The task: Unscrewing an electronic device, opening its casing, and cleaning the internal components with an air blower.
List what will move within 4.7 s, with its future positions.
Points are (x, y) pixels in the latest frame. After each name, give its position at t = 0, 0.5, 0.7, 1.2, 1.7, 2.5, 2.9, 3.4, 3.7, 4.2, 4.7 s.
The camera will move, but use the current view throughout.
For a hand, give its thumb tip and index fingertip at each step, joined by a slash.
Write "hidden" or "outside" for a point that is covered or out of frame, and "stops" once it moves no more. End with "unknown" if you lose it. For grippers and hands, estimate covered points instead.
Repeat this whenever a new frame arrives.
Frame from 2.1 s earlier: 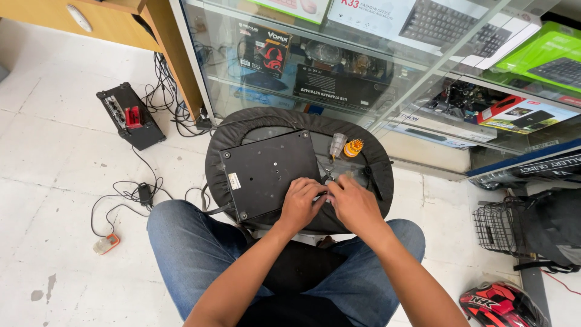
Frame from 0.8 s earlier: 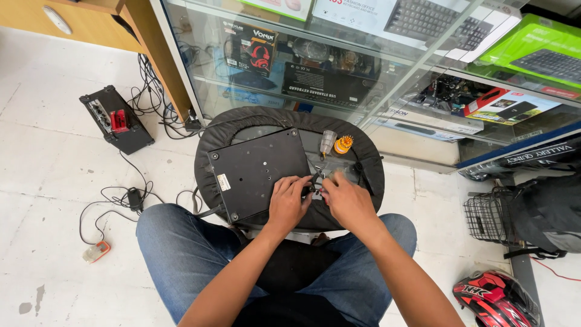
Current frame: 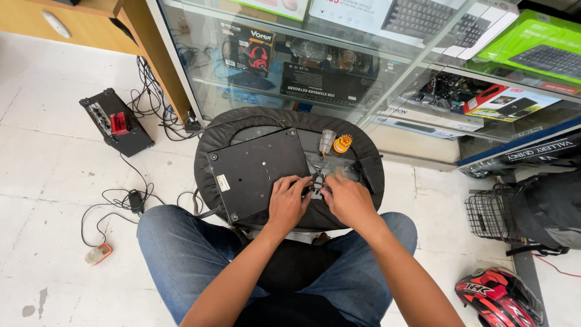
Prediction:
purple-handled screwdriver: (325, 190) (324, 191) (325, 190) (328, 190) (329, 191) (330, 193) (340, 204) (353, 214) (353, 217) (372, 229) (392, 224)
left hand: (310, 191)/(309, 178) (311, 191)/(306, 188) (311, 191)/(304, 191) (313, 190)/(306, 184) (317, 193)/(308, 175) (315, 190)/(310, 175) (321, 195)/(324, 182) (337, 203)/(343, 195) (344, 209)/(346, 205) (357, 223)/(357, 221) (346, 201)/(349, 192)
right hand: (325, 192)/(329, 188) (325, 196)/(325, 191) (321, 194)/(330, 188) (324, 193)/(332, 189) (326, 196)/(330, 192) (329, 198)/(332, 193) (340, 208)/(339, 200) (354, 220)/(357, 210) (360, 222)/(366, 223) (376, 232)/(379, 243) (391, 224)/(395, 223)

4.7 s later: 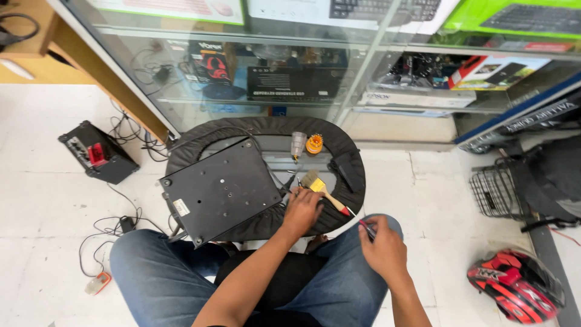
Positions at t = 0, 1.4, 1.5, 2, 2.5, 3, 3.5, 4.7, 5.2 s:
purple-handled screwdriver: (365, 226) (249, 141) (244, 143) (247, 138) (243, 139) (248, 139) (245, 139) (252, 143) (309, 137)
left hand: (321, 205)/(322, 195) (251, 149)/(235, 143) (249, 150)/(234, 141) (247, 150)/(235, 131) (247, 150)/(237, 131) (247, 150)/(236, 130) (256, 155)/(239, 131) (254, 152)/(243, 131) (263, 159)/(252, 150)
right hand: (362, 227)/(369, 224) (247, 146)/(254, 139) (242, 144)/(259, 139) (248, 142)/(249, 137) (246, 143)/(244, 138) (250, 142)/(251, 133) (249, 142)/(251, 137) (255, 144)/(250, 141) (303, 140)/(303, 132)

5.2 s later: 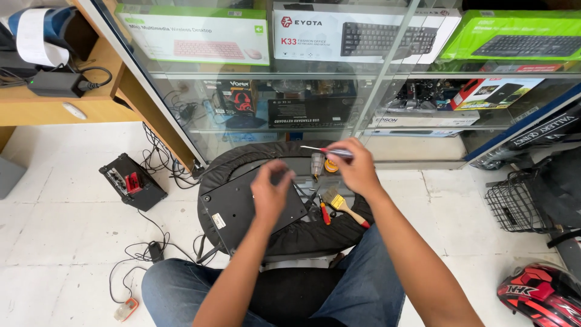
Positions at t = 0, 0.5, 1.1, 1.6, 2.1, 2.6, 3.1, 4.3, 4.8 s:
purple-handled screwdriver: (333, 152) (378, 186) (381, 188) (242, 257) (233, 261) (224, 265) (214, 274) (224, 275) (223, 268)
left hand: (293, 173)/(283, 166) (339, 233)/(336, 221) (331, 242)/(328, 232) (234, 261)/(217, 248) (232, 260)/(219, 246) (234, 258)/(226, 253) (236, 256)/(225, 252) stops
right hand: (328, 154)/(327, 148) (373, 186)/(377, 180) (376, 185)/(383, 185) (235, 262)/(235, 255) (229, 265)/(228, 257) (221, 269)/(215, 259) (213, 279)/(203, 273) (222, 279)/(219, 278) (225, 271)/(219, 271)

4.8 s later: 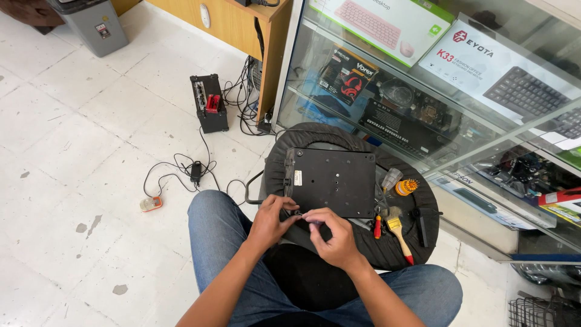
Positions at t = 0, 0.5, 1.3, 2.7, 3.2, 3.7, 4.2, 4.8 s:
purple-handled screwdriver: (311, 220) (315, 216) (314, 218) (500, 305) (403, 223) (322, 148) (319, 149) (310, 149)
left hand: (299, 219)/(293, 203) (299, 218)/(300, 200) (302, 217)/(298, 201) (384, 225)/(390, 223) (332, 190)/(330, 181) (302, 159)/(298, 143) stops
right hand: (312, 223)/(307, 220) (309, 218)/(306, 214) (307, 221)/(311, 206) (514, 313)/(520, 311) (408, 227)/(413, 219) (321, 148)/(323, 140) (316, 149)/(317, 142) (306, 150)/(304, 142)

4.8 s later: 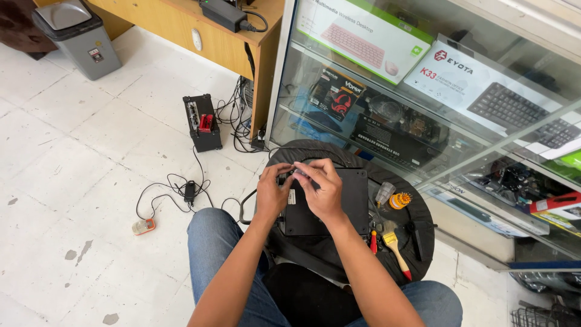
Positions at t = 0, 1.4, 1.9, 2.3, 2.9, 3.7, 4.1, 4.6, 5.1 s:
purple-handled screwdriver: (301, 172) (301, 171) (304, 170) (308, 172) (308, 170) (309, 167) (335, 171) (384, 261) (396, 237)
left hand: (292, 176)/(288, 167) (296, 176)/(286, 163) (296, 175)/(286, 168) (295, 176)/(288, 170) (297, 175)/(287, 165) (293, 180)/(292, 161) (296, 175)/(286, 163) (374, 261)/(382, 247) (317, 208)/(310, 190)
right hand: (297, 173)/(295, 164) (298, 171)/(294, 165) (300, 171)/(296, 161) (300, 173)/(303, 169) (299, 171)/(303, 165) (302, 172)/(301, 158) (342, 166)/(347, 150) (369, 255)/(370, 250) (389, 235)/(395, 233)

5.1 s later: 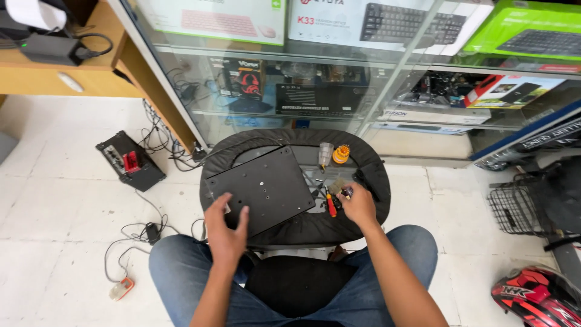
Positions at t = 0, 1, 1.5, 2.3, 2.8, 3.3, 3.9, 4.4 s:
black box-shaped electronic device: (261, 191) (261, 191) (261, 194) (250, 191) (256, 186) (258, 185) (236, 191) (240, 184)
purple-handled screwdriver: (346, 192) (313, 214) (311, 201) (304, 176) (307, 164) (324, 174) (281, 165) (267, 204)
left hand: (244, 208)/(230, 195) (239, 249)/(205, 213) (242, 251)/(216, 213) (234, 238)/(205, 211) (239, 229)/(217, 210) (238, 230)/(216, 210) (246, 250)/(227, 223) (271, 237)/(234, 212)
right hand: (338, 194)/(344, 188) (305, 210)/(311, 194) (299, 200)/(310, 189) (291, 174)/(296, 172) (299, 166)/(299, 159) (313, 166)/(312, 167) (264, 161)/(269, 168) (251, 199)/(251, 196)

